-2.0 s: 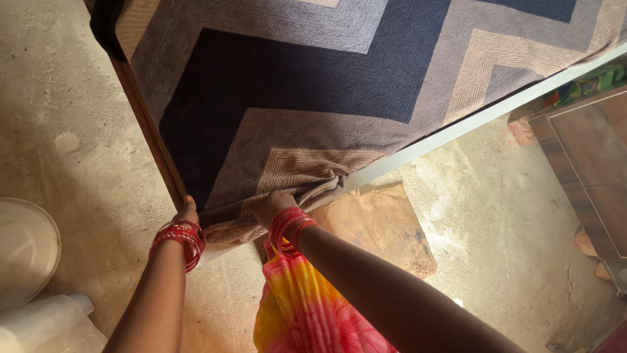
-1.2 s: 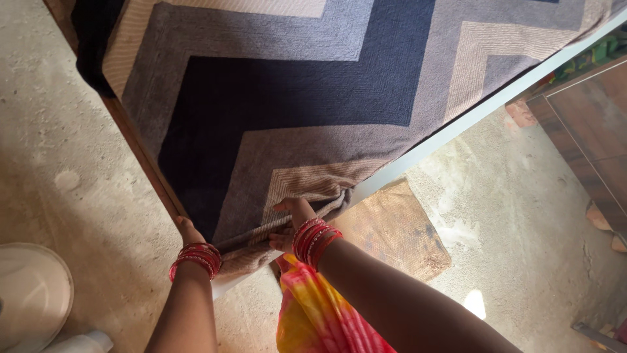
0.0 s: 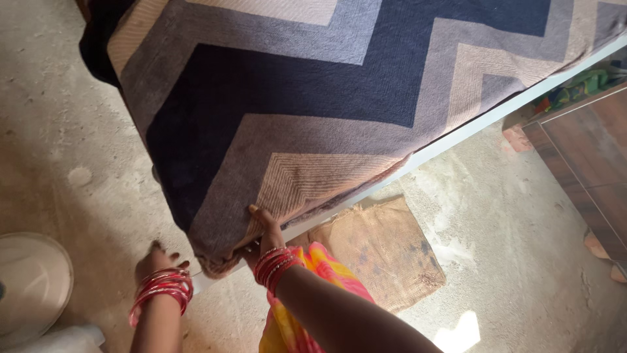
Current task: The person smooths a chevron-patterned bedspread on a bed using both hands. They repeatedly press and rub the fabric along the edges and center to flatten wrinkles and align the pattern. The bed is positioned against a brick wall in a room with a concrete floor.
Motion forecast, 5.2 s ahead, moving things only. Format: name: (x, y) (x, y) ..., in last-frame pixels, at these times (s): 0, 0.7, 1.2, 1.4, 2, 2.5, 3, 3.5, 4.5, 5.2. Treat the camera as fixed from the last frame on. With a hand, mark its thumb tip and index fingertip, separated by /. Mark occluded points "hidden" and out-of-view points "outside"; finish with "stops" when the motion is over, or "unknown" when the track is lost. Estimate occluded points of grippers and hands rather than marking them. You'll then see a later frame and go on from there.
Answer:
chevron-patterned bedspread: (318, 98) (308, 104) (308, 100) (305, 101) (312, 98) (319, 103) (329, 99) (318, 99) (331, 78) (334, 70)
left hand: (153, 243)/(174, 251) (165, 241)/(202, 241) (174, 246)/(197, 249) (173, 247)/(196, 252) (161, 245)/(194, 236) (198, 231)/(166, 245) (264, 256)/(245, 215) (253, 262)/(237, 224) (257, 253)/(242, 216) (259, 249)/(248, 220)
right hand: (254, 208)/(252, 223) (253, 221)/(253, 230) (253, 230)/(249, 237) (252, 232)/(245, 240) (246, 226)/(248, 240) (238, 235)/(282, 189) (277, 246)/(272, 202) (288, 252)/(283, 206) (298, 251)/(287, 209) (293, 237)/(289, 202)

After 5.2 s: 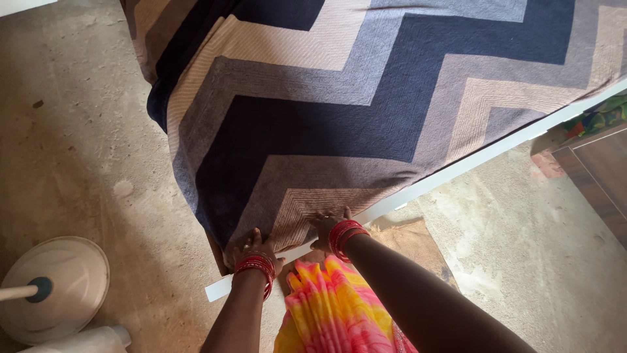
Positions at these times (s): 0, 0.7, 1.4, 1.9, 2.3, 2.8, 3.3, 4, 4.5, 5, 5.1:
chevron-patterned bedspread: (343, 106) (360, 103) (362, 104) (340, 102) (332, 106) (330, 107) (326, 105) (331, 110) (314, 100) (323, 101) (334, 102)
left hand: (283, 258)/(272, 234) (283, 255)/(274, 219) (282, 242)/(277, 205) (282, 242)/(275, 207) (276, 245)/(264, 211) (281, 246)/(275, 208) (275, 246)/(270, 209) (273, 243)/(269, 207) (272, 239)/(265, 205) (283, 213)/(267, 181) (294, 194)/(270, 167)
right hand: (313, 248)/(308, 218) (298, 237)/(297, 203) (302, 228)/(302, 194) (305, 230)/(299, 197) (304, 228)/(295, 198) (299, 233)/(291, 201) (296, 233)/(288, 201) (296, 231)/(290, 200) (304, 225)/(295, 195) (307, 200)/(302, 164) (307, 189)/(307, 152)

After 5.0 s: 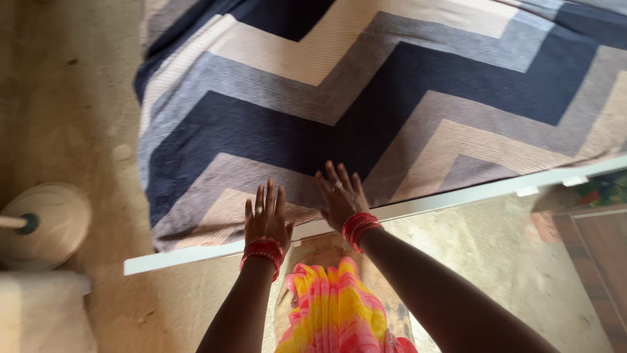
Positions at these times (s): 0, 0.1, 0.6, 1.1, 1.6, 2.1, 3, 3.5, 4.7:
chevron-patterned bedspread: (348, 106) (359, 108) (380, 104) (370, 102) (360, 93) (367, 79) (390, 68) (392, 53) (417, 60)
left hand: (293, 222)/(279, 187) (305, 204)/(283, 173) (302, 213)/(287, 179) (306, 244)/(294, 213) (313, 241)/(298, 223) (324, 254)/(304, 235) (318, 238)/(316, 238) (315, 229)/(316, 238) (319, 243)/(330, 191)
right hand: (320, 212)/(318, 172) (320, 200)/(324, 161) (324, 197)/(325, 160) (339, 217)/(325, 206) (344, 221)/(333, 213) (355, 245)/(338, 224) (360, 233)/(358, 235) (365, 213)/(359, 209) (367, 228)/(358, 215)

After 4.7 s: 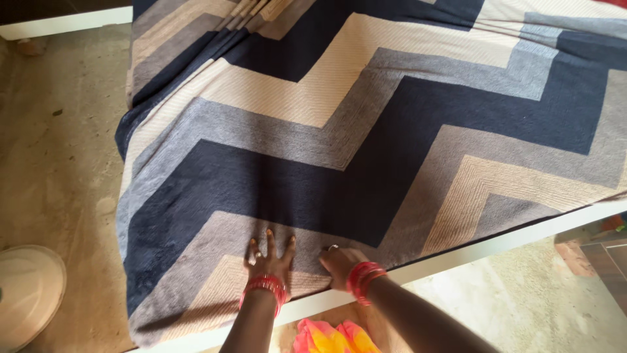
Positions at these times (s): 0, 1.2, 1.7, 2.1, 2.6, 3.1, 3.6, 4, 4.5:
chevron-patterned bedspread: (362, 113) (334, 117) (332, 120) (329, 116) (325, 114) (330, 109) (319, 105) (321, 107) (326, 109)
left hand: (286, 299)/(294, 240) (300, 289)/(291, 229) (308, 294)/(290, 230) (330, 274)/(292, 224) (335, 276)/(315, 216) (341, 274)/(320, 216) (338, 273)/(313, 214) (333, 267)/(308, 212) (373, 244)/(354, 195)
right hand: (335, 276)/(325, 262) (334, 286)/(300, 224) (353, 277)/(327, 217) (366, 272)/(328, 217) (356, 272)/(321, 218) (356, 268)/(325, 217) (355, 260)/(319, 215) (341, 263)/(317, 214) (394, 238)/(365, 196)

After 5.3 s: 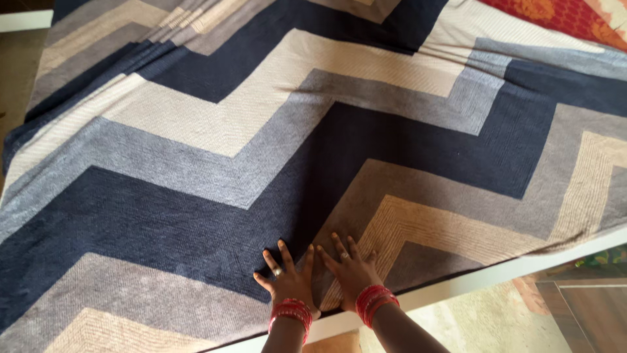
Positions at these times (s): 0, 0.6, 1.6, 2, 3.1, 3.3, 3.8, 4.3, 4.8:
chevron-patterned bedspread: (304, 135) (303, 133) (311, 122) (319, 117) (313, 120) (307, 122) (306, 124) (306, 119) (305, 115)
left hand: (317, 315)/(309, 245) (316, 311)/(310, 244) (324, 300)/(319, 235) (323, 298)/(318, 230) (315, 299)/(311, 229) (307, 301)/(305, 232) (318, 300)/(304, 235) (378, 275)/(368, 214) (369, 278)/(364, 220)
right hand: (345, 307)/(320, 247) (350, 301)/(320, 244) (355, 289)/(327, 236) (354, 286)/(327, 230) (343, 290)/(319, 233) (340, 292)/(313, 235) (347, 292)/(317, 241) (398, 275)/(376, 213) (399, 273)/(373, 217)

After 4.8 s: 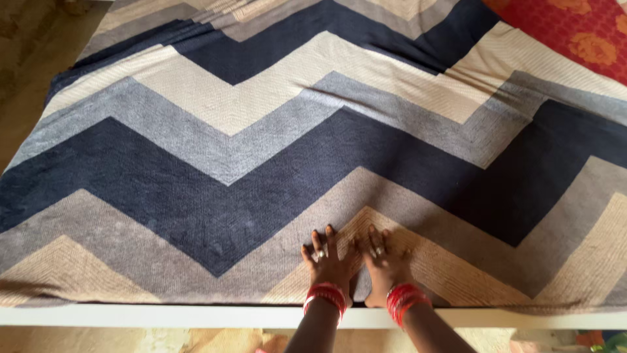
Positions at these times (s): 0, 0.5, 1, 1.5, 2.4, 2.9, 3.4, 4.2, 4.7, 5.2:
chevron-patterned bedspread: (313, 124) (311, 123) (318, 124) (330, 133) (336, 133) stops
left hand: (343, 301)/(351, 240) (348, 292)/(353, 235) (341, 303)/(350, 238) (348, 309)/(354, 242) (391, 290)/(396, 250) (394, 308)/(393, 249) (388, 293)/(393, 247) (408, 296)/(405, 244) (438, 297)/(435, 258) (435, 305)/(435, 251)
right hand: (375, 303)/(361, 238) (378, 297)/(358, 234) (368, 298)/(355, 233) (381, 309)/(359, 240) (418, 310)/(393, 265) (417, 296)/(392, 260) (418, 294)/(396, 255) (412, 293)/(410, 256) (460, 304)/(442, 255) (460, 310)/(442, 251)

